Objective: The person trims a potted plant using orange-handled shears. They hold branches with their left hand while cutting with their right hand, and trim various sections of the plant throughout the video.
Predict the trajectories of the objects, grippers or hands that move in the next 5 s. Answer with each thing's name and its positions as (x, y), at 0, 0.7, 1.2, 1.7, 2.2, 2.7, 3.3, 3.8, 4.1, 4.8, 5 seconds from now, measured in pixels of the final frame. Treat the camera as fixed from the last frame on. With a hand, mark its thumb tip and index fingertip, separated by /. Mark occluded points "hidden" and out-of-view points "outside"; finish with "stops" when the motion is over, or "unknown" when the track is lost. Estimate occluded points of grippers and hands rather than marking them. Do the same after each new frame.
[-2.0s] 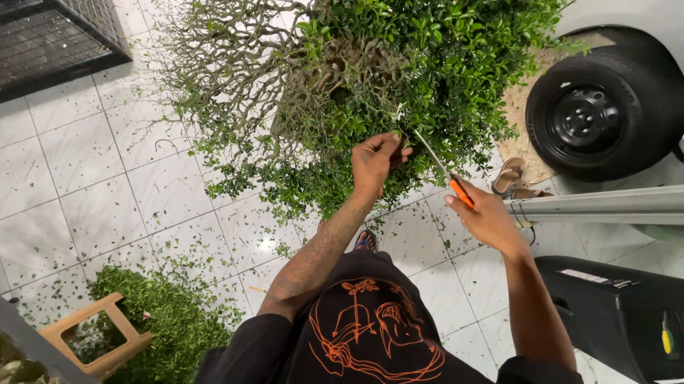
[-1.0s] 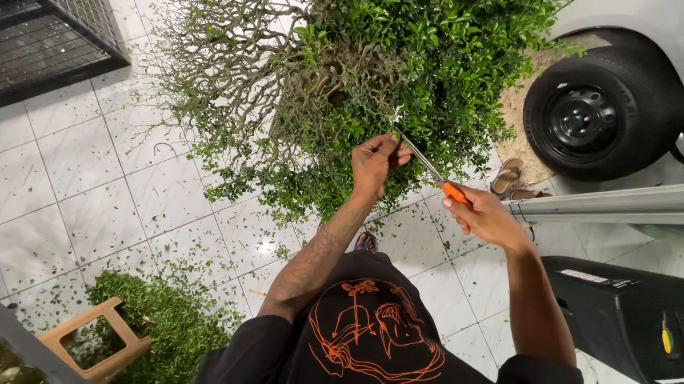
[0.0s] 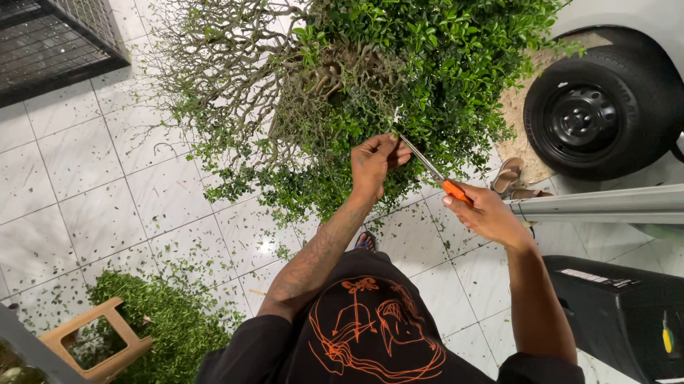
orange-handled shears: (440, 179) (438, 177) (442, 182) (427, 186) (425, 180) (425, 172) (441, 184) (446, 197) stops
left hand: (394, 136)/(398, 136) (397, 138)/(400, 139) (388, 127)/(394, 134) (387, 128)/(395, 139) (388, 127)/(398, 143) (385, 129)/(397, 143) (390, 130)/(402, 143) (388, 130)/(393, 135) (393, 137)/(402, 147) (383, 128)/(379, 126) (381, 124)/(374, 125)
right hand: (452, 202)/(444, 188) (443, 199)/(438, 180) (446, 205)/(441, 185) (432, 210)/(428, 189) (427, 203)/(424, 187) (425, 191)/(426, 178) (447, 208)/(445, 187) (451, 224)/(448, 200) (454, 220)/(451, 199) (458, 226)/(454, 203) (459, 228)/(455, 205)

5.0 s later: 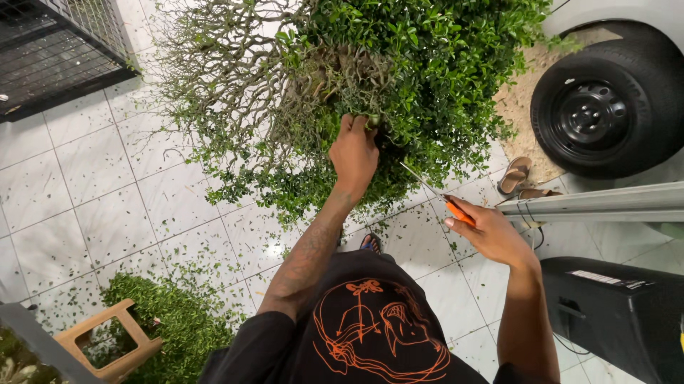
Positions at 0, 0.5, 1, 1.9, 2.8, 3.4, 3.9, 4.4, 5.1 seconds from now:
orange-handled shears: (442, 197) (441, 199) (437, 200) (433, 199) (428, 185) (410, 179) (405, 182) (411, 173) (403, 165)
left hand: (372, 126)/(365, 127) (368, 133)/(367, 133) (379, 127)/(368, 119) (382, 128)/(375, 127) (326, 136)/(323, 131) (357, 135)/(355, 131) (357, 144)/(358, 130) (349, 128)/(346, 125) (347, 123)/(349, 121)
right hand: (449, 228)/(446, 205) (445, 227)/(444, 203) (442, 229)/(442, 206) (439, 225)/(437, 203) (431, 212)/(429, 185) (405, 201)/(414, 177) (399, 204)/(408, 182) (414, 197)/(418, 166) (410, 182)/(413, 160)

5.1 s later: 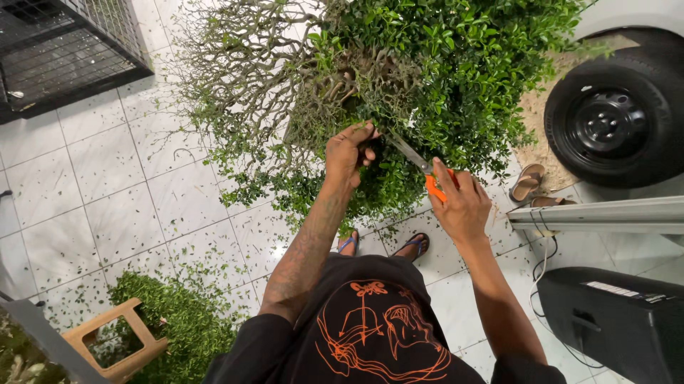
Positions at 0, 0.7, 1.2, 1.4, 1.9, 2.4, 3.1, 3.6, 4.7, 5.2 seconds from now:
orange-handled shears: (426, 170) (423, 168) (427, 171) (427, 170) (431, 170) (419, 163) (418, 159) (412, 156) (415, 169) (414, 166)
right hand: (433, 187)/(437, 165) (428, 186)/(432, 161) (433, 196)/(435, 164) (429, 194)/(432, 163) (439, 193)/(437, 165) (426, 187)/(424, 155) (425, 186)/(423, 155) (416, 182)/(415, 149) (422, 193)/(421, 177) (418, 194)/(422, 169)

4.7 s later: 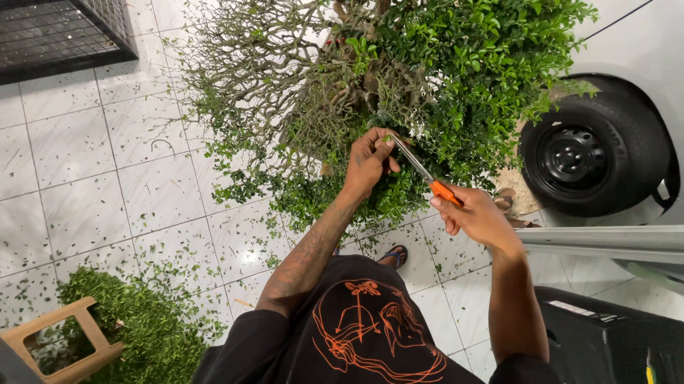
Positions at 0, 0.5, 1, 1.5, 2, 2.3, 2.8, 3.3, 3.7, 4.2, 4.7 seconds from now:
orange-handled shears: (430, 180) (432, 177) (440, 180) (440, 177) (455, 207) (464, 209) (464, 216) (474, 212) (469, 207) (463, 209) (457, 212)
left hand: (392, 137)/(398, 137) (395, 137)/(400, 137) (392, 135)/(393, 135) (391, 137)/(393, 138) (395, 149)/(392, 132) (410, 146)/(397, 131) (414, 138)/(413, 136) (415, 134)/(417, 131) (415, 135)/(422, 136) (410, 131)/(398, 123) (392, 127)/(397, 134)
right hand: (436, 204)/(433, 189) (436, 205)/(437, 181) (442, 209)/(447, 183) (441, 202)/(443, 179) (459, 233)/(457, 205) (466, 235)/(466, 207) (466, 241)/(464, 213) (476, 236)/(475, 207) (473, 232)/(470, 203) (466, 236)/(464, 206) (459, 239)/(459, 210)

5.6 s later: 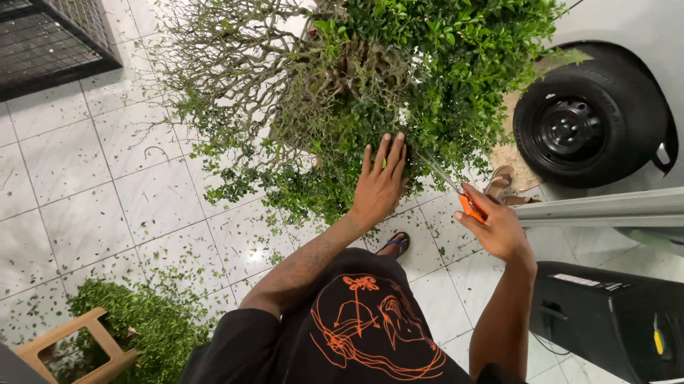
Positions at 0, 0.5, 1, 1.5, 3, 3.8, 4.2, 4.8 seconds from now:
orange-handled shears: (457, 189) (445, 189) (503, 150) (511, 111) (482, 111) (492, 122) (490, 112) (487, 116)
left hand: (406, 175)/(405, 145) (402, 176)/(403, 148) (446, 114)/(455, 78) (450, 133)/(452, 103) (453, 114)/(455, 88) (452, 110)/(453, 84) (456, 106)/(452, 73) (455, 101)/(451, 70)
right hand: (455, 216)/(461, 185) (447, 216)/(450, 182) (489, 176)/(510, 140) (501, 137)/(520, 106) (483, 137)/(488, 105) (487, 146)/(501, 117) (479, 138)/(490, 111) (480, 140)/(493, 112)

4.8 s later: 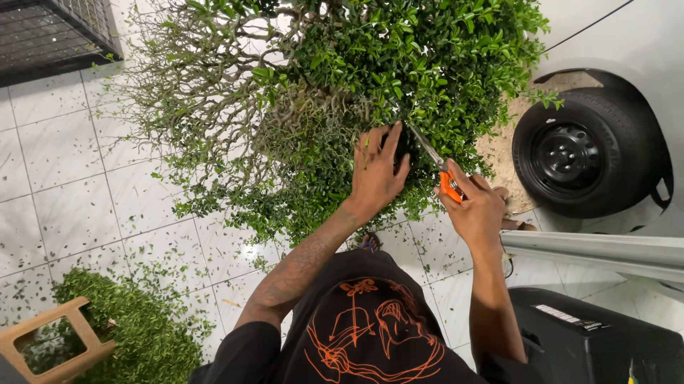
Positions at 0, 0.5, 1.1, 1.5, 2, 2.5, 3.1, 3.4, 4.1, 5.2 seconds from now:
orange-handled shears: (442, 166) (488, 165) (526, 176) (466, 185) (458, 185) (450, 172) (492, 181) (448, 169) (452, 160) (463, 152)
left hand: (405, 153)/(399, 122) (415, 146)/(395, 115) (464, 245)/(471, 228) (420, 168)/(411, 135) (406, 169)/(405, 143) (406, 169)/(407, 142) (409, 211)/(421, 196) (412, 171)/(409, 147) (405, 172)/(407, 150) (410, 159)/(405, 125)
right hand: (434, 190)/(448, 163) (462, 186)/(494, 167) (497, 194)/(531, 176) (460, 211)/(480, 182) (454, 211)/(466, 183) (445, 192)/(456, 168) (468, 199)/(494, 181) (450, 194)/(458, 164) (458, 189)/(459, 161) (472, 181)/(470, 149)

